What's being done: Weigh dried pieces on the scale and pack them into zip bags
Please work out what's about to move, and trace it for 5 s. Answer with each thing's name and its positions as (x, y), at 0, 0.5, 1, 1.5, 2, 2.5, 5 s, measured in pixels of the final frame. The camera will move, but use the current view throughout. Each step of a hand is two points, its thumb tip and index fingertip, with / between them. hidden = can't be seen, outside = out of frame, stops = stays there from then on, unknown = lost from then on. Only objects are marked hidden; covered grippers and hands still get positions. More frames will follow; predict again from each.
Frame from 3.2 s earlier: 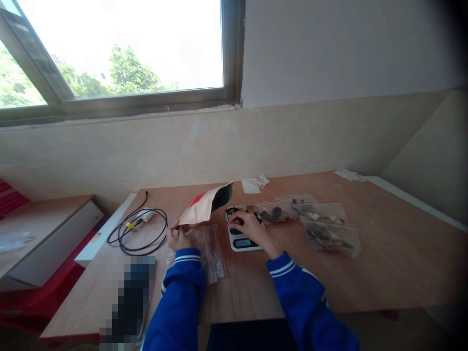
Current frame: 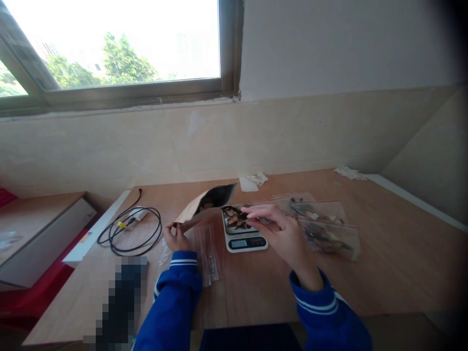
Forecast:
kraft paper pouch with red label: (205, 205) (187, 196) stops
clear zip bag with red seal: hidden hidden hidden (193, 251) (196, 253) (221, 234) (212, 225)
left hand: (179, 222)/(177, 223) (179, 221)/(175, 224) (183, 223)/(175, 218) (187, 231)/(191, 229) (197, 253)/(200, 250) (229, 259)/(230, 235) (201, 226)/(198, 219)
right hand: (248, 221)/(245, 219) (252, 230)/(247, 229) (266, 234)/(256, 227) (277, 239)/(267, 232) (275, 239)/(265, 234) (237, 244)/(229, 238) (253, 225)/(251, 223)

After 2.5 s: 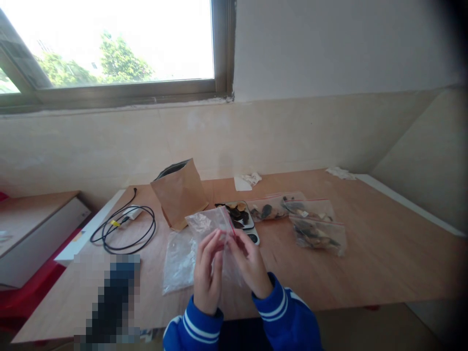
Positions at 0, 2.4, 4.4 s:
clear zip bag with red seal: (212, 231) (205, 223) (201, 225)
batch of dark and tan dried pieces: (236, 214) (236, 214) (220, 207)
left hand: (219, 255)/(220, 232) (194, 224)/(192, 217) (192, 224)/(192, 218)
right hand: (228, 241)/(220, 235) (246, 224)/(244, 221) (219, 206)/(216, 201)

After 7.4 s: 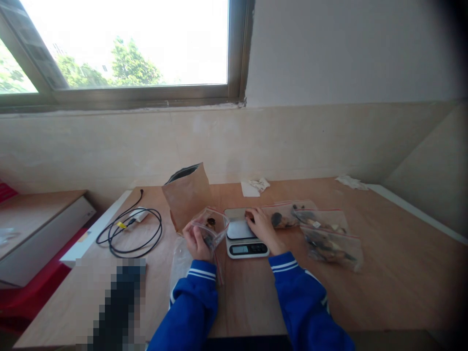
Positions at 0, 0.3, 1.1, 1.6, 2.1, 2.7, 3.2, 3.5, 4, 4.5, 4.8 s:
clear zip bag with red seal: (208, 230) (209, 230) (216, 232) (225, 240) (231, 243) (241, 255) (249, 257) (250, 256) stops
batch of dark and tan dried pieces: (210, 230) (210, 231) (214, 235) (228, 243) (231, 247) (238, 260) (245, 261) (247, 260) (250, 257) stops
left hand: (196, 228)/(196, 223) (196, 229)/(196, 222) (204, 236)/(200, 225) (205, 238)/(202, 225) (207, 229)/(213, 230) (214, 232)/(218, 243) (222, 238)/(228, 242) (224, 242)/(230, 241) (227, 241)/(227, 240) stops
right hand: (249, 217)/(245, 211) (243, 212)/(241, 203) (223, 242)/(230, 223) (237, 233)/(234, 228) (249, 229)/(242, 223) (259, 241)/(259, 247) (274, 248)/(268, 244) (278, 245)/(270, 242) (283, 247)/(278, 244) (287, 249)/(283, 245) (286, 248)/(280, 246)

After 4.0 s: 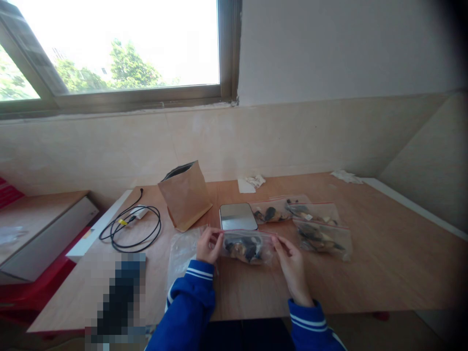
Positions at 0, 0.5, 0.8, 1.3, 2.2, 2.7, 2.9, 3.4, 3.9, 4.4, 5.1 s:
clear zip bag with red seal: (245, 248) (247, 249) (247, 248) (246, 250) (245, 252) (245, 253) (246, 254) (244, 256) stops
batch of dark and tan dried pieces: (244, 250) (244, 250) (244, 249) (244, 252) (243, 254) (245, 255) (246, 256) (244, 259) stops
left hand: (222, 235)/(222, 234) (224, 236)/(225, 238) (224, 237)/(224, 236) (227, 239)/(225, 240) (229, 241)/(228, 241) (230, 242)/(228, 243) (233, 245)/(231, 241) (232, 245)/(231, 244) (233, 246)/(231, 248) (236, 248)/(233, 244) (238, 249)/(235, 245)
right hand: (274, 239)/(270, 237) (278, 241)/(275, 238) (277, 240)/(273, 239) (273, 242)/(273, 240) (267, 243)/(264, 240) (269, 244)/(266, 240) (269, 243)/(266, 241) (260, 246)/(259, 244) (262, 247)/(259, 244) (257, 250)/(254, 246) (255, 249)/(252, 246)

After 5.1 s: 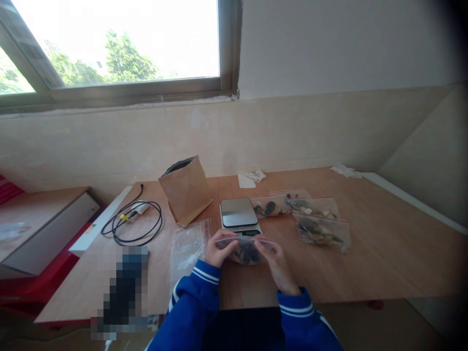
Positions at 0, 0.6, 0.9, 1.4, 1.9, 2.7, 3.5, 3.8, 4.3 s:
clear zip bag with red seal: (245, 252) (245, 252) (245, 252) (245, 253) (243, 253) (243, 254) (285, 221) (280, 219) (277, 216)
batch of dark and tan dried pieces: (245, 253) (245, 255) (246, 255) (245, 257) (243, 257) (243, 256) (286, 226) (280, 224) (273, 223)
left hand: (238, 242)/(236, 238) (238, 242)/(237, 241) (239, 242)/(238, 241) (241, 245)/(238, 243) (241, 245)/(238, 244) (237, 241)/(236, 244) (224, 232)/(233, 233) (197, 220)/(187, 213) (187, 216)/(179, 206)
right hand: (255, 242)/(252, 239) (251, 242)/(248, 242) (251, 242)/(249, 242) (247, 246)/(244, 246) (244, 244)/(243, 246) (253, 241)/(243, 245) (307, 199)/(302, 203) (290, 207)/(298, 198) (267, 212)/(266, 199)

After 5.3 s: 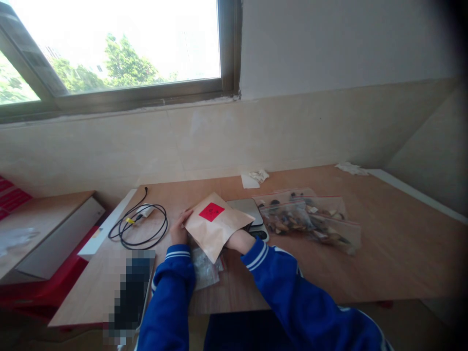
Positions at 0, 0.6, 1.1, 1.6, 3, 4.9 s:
kraft paper pouch with red label: (216, 224) (209, 218) (199, 213) (197, 212) (193, 196) (205, 208)
handful of dark and tan dried pieces: hidden hidden (212, 216) (215, 211) (243, 209) (250, 211)
left hand: (192, 220)/(192, 212) (179, 219)/(180, 210) (183, 219)/(181, 210) (183, 223)/(184, 212) (188, 218)/(184, 221) (176, 219)/(174, 211)

